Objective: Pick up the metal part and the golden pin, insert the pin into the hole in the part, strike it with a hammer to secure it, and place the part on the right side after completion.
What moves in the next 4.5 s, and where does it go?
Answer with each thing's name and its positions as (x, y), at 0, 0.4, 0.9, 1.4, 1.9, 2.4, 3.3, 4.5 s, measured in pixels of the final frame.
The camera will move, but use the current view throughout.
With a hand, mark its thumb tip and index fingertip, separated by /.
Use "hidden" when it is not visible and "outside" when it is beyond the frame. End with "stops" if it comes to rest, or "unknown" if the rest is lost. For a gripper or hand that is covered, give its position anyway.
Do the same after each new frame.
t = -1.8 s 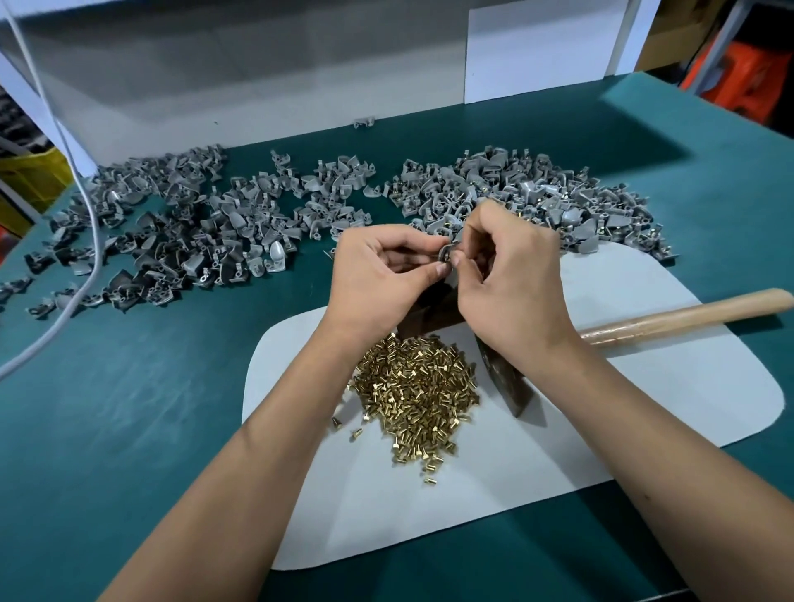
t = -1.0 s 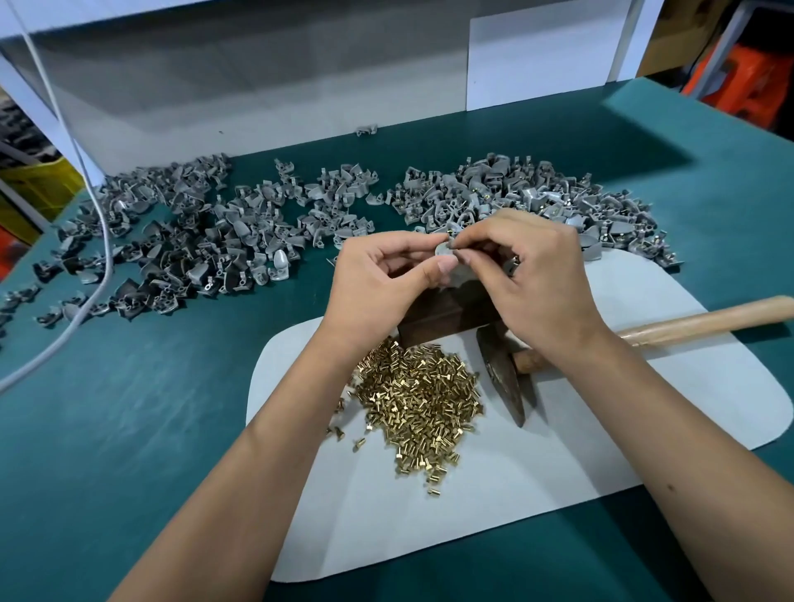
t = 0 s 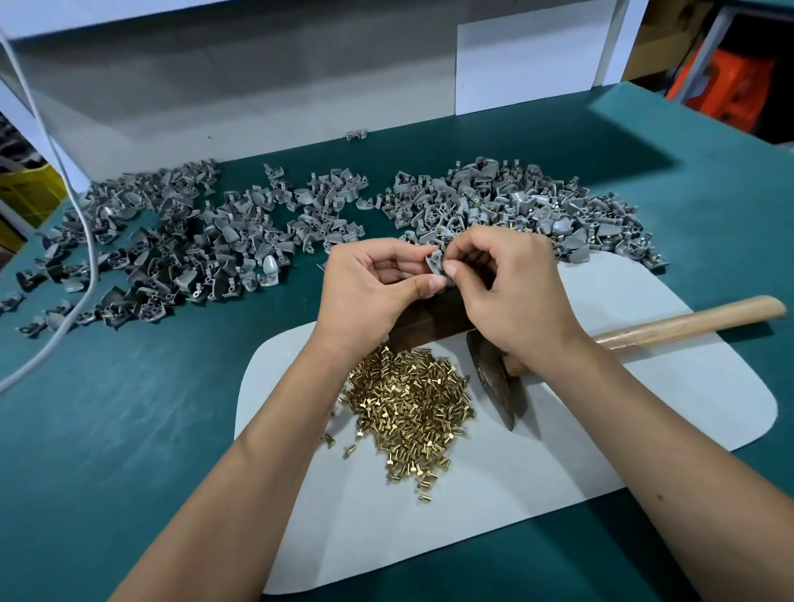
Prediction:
wooden-handled hammer: (615, 340) (615, 340) (614, 342) (636, 267) (647, 278) (643, 306) (620, 288) (611, 326)
small grey metal part: (437, 262) (443, 262) (444, 286) (446, 286) (445, 287) (446, 290) (443, 285) (442, 278)
left hand: (439, 289)/(433, 256) (438, 273)/(436, 256) (431, 292)/(431, 289) (433, 294)/(431, 292) (430, 295)/(428, 290) (431, 292)/(429, 286) (432, 291)/(428, 285) (428, 282)/(432, 285)
right hand: (452, 262)/(448, 262) (457, 265)/(452, 264) (519, 404)/(506, 356) (497, 239)/(510, 264) (468, 234)/(486, 250) (459, 239)/(475, 252) (469, 217)/(482, 232) (487, 287)/(495, 286)

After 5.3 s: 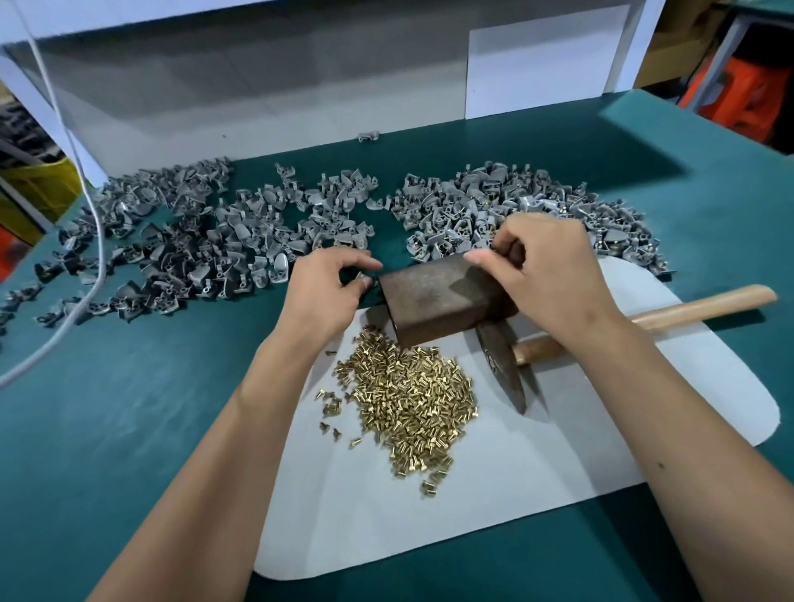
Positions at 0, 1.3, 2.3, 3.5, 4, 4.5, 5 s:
small grey metal part: hidden hidden hidden (419, 253) (427, 257) (430, 263) (438, 261)
golden pin: hidden hidden hidden (432, 248) (434, 252) (436, 264) (440, 264)
left hand: (363, 280)/(378, 264) (362, 264)/(361, 270) (338, 239)/(336, 241) (412, 271)/(413, 241) (425, 275)/(423, 249) (432, 283)/(423, 258) (441, 284)/(431, 262)
right hand: (467, 250)/(498, 260) (461, 286)/(464, 263) (323, 436)/(326, 427) (441, 248)/(434, 234) (442, 253)/(436, 242) (448, 263)/(442, 261) (459, 262)/(450, 261)

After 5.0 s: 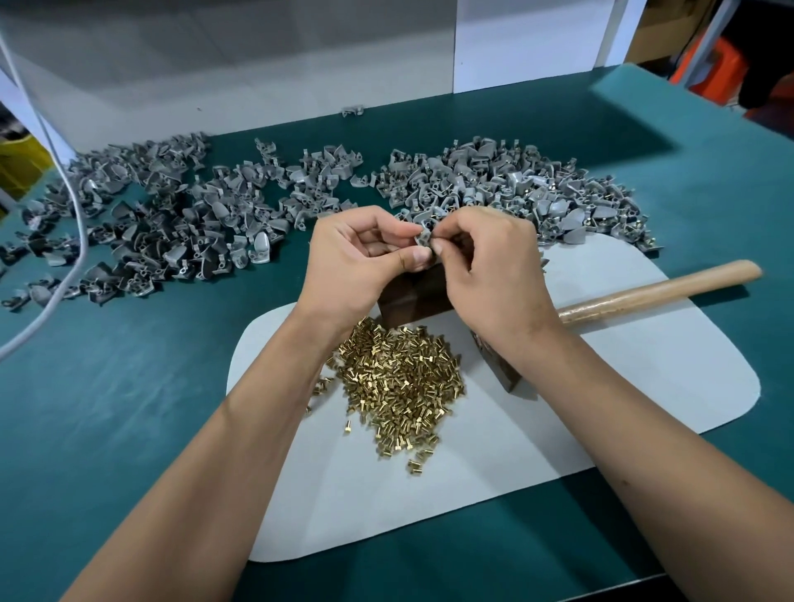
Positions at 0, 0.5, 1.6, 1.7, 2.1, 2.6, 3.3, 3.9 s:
wooden-handled hammer: (595, 308) (595, 308) (595, 308) (595, 308) (595, 308) (607, 304) (605, 279) (619, 285)
small grey metal part: (423, 237) (424, 235) (436, 243) (436, 243) (427, 236) (429, 259) stops
left hand: (427, 262)/(416, 239) (421, 248)/(420, 224) (432, 262)/(426, 243) (436, 264)/(428, 245) (440, 255)/(425, 230) (422, 262)/(414, 254) (416, 267)/(412, 264) (416, 267)/(412, 264)
right hand: (445, 239)/(436, 237) (439, 235)/(437, 229) (453, 235)/(449, 237) (451, 235)/(447, 235) (465, 231)/(466, 247) (526, 343)/(519, 325) (451, 221)/(466, 235) (447, 208)/(458, 213)

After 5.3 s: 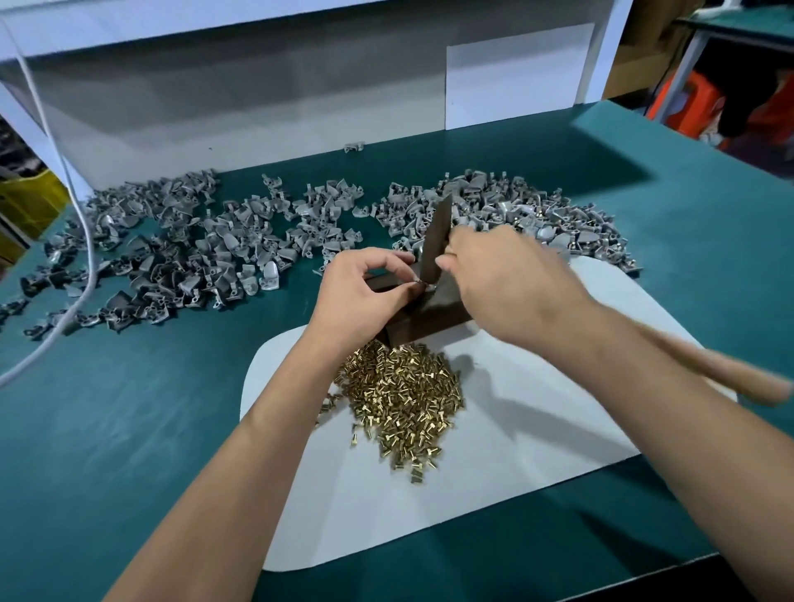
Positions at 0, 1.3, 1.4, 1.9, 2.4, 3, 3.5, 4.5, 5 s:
wooden-handled hammer: (602, 314) (595, 348) stops
small grey metal part: hidden hidden hidden hidden hidden hidden (284, 256) (399, 252) (411, 256)
left hand: (414, 289)/(414, 287) (414, 285)/(415, 290) (413, 283)/(414, 290) (342, 256)/(343, 253) (333, 284)/(339, 278) (306, 281)/(314, 264) (278, 260)/(274, 256) (394, 269)/(393, 241) (407, 277)/(407, 250)
right hand: (442, 251)/(459, 263) (436, 298)/(431, 272) (426, 304)/(414, 275) (454, 245)/(484, 259) (390, 310)/(396, 301) (318, 414)/(320, 414) (297, 375)/(306, 363) (433, 253)/(419, 242) (423, 258)/(422, 233)

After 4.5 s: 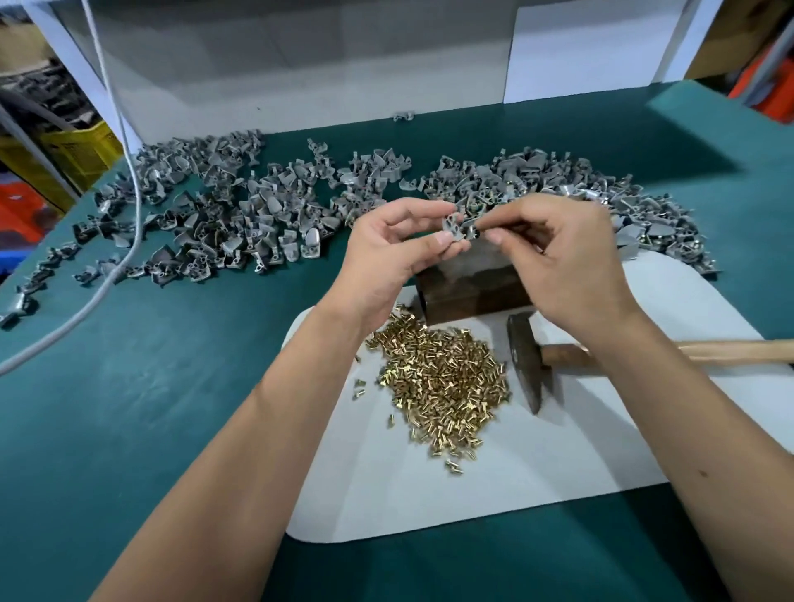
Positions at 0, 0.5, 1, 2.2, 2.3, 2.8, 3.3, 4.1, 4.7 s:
small grey metal part: (455, 228) (468, 234) (472, 244) (465, 225) (465, 226) (485, 229) (474, 231) (489, 235) (486, 247)
left hand: (447, 247)/(449, 217) (461, 257)/(464, 227) (468, 266)/(468, 234) (461, 240)/(459, 214) (458, 239)/(459, 215) (475, 250)/(472, 216) (460, 226)/(467, 221) (478, 251)/(493, 227) (486, 262)/(484, 247)
right hand: (492, 233)/(479, 219) (481, 237)/(485, 209) (486, 247)/(486, 239) (518, 217)/(515, 187) (504, 222)/(498, 201) (502, 228)/(494, 222) (490, 228)/(480, 218) (500, 230)/(493, 230) (497, 239)/(486, 240)

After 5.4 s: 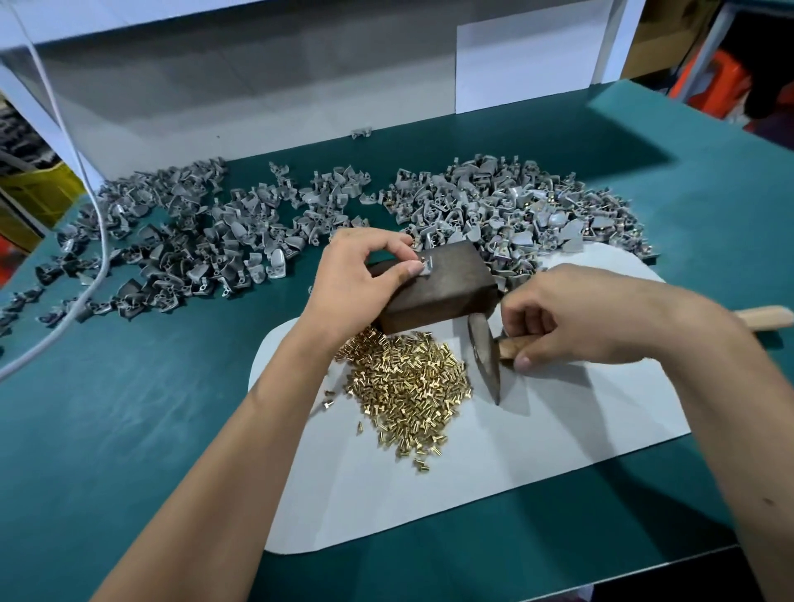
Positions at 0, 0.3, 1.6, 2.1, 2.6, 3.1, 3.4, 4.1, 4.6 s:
wooden-handled hammer: (620, 335) (622, 280) (609, 260) (597, 290) (625, 271) (610, 286) (606, 311) stops
left hand: (418, 266)/(415, 264) (413, 273)/(408, 269) (415, 271)/(413, 269) (413, 273)/(411, 269) (414, 273)/(415, 270) (414, 267)/(416, 271) (416, 261)/(419, 269) (346, 272)/(365, 256) (340, 273)/(373, 246)
right hand: (513, 364)/(527, 344) (489, 257)/(513, 280) (445, 191)/(468, 212) (440, 232)/(458, 251) (466, 242)/(494, 260) (501, 308)/(511, 308) (421, 280)/(416, 259) (454, 240)/(477, 247) (486, 220)/(506, 210)

